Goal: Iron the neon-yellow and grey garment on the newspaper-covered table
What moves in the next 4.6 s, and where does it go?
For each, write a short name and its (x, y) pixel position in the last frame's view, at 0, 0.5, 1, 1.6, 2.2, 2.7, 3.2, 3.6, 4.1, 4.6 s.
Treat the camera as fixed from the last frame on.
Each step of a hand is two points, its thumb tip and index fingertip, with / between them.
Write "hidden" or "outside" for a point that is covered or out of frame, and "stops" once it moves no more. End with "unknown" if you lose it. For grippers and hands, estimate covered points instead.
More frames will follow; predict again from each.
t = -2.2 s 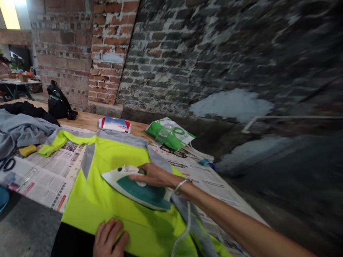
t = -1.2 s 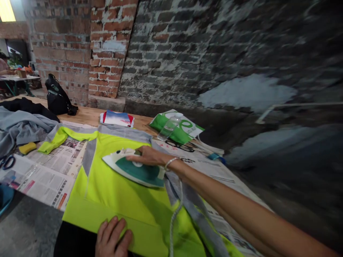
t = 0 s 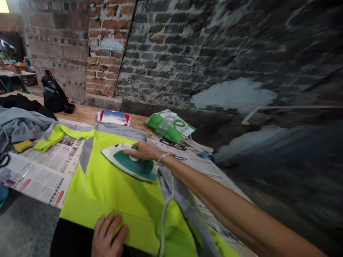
white and teal clothes iron: (132, 162) (134, 171) (134, 149) (137, 182) (133, 149) (137, 192) (133, 146) (136, 174) (133, 162) (132, 155)
right hand: (121, 151)/(134, 156) (124, 162)/(135, 163) (125, 139)/(134, 144) (128, 176)/(138, 174) (124, 139)/(134, 143) (127, 187)/(137, 182) (125, 136)/(133, 136) (126, 167)/(138, 168) (125, 156)/(134, 156) unknown

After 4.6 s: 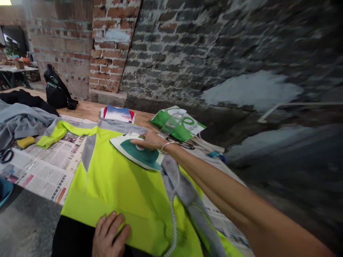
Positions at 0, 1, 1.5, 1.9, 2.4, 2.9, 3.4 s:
white and teal clothes iron: (136, 153) (134, 141) (139, 179) (139, 172) (136, 146) (140, 194) (134, 151)

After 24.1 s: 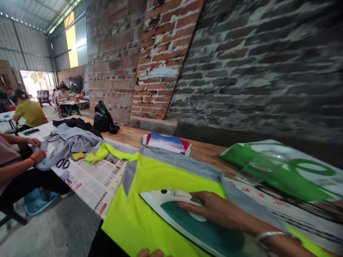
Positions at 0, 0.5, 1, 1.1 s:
white and teal clothes iron: hidden (188, 204) (184, 190) (185, 190)

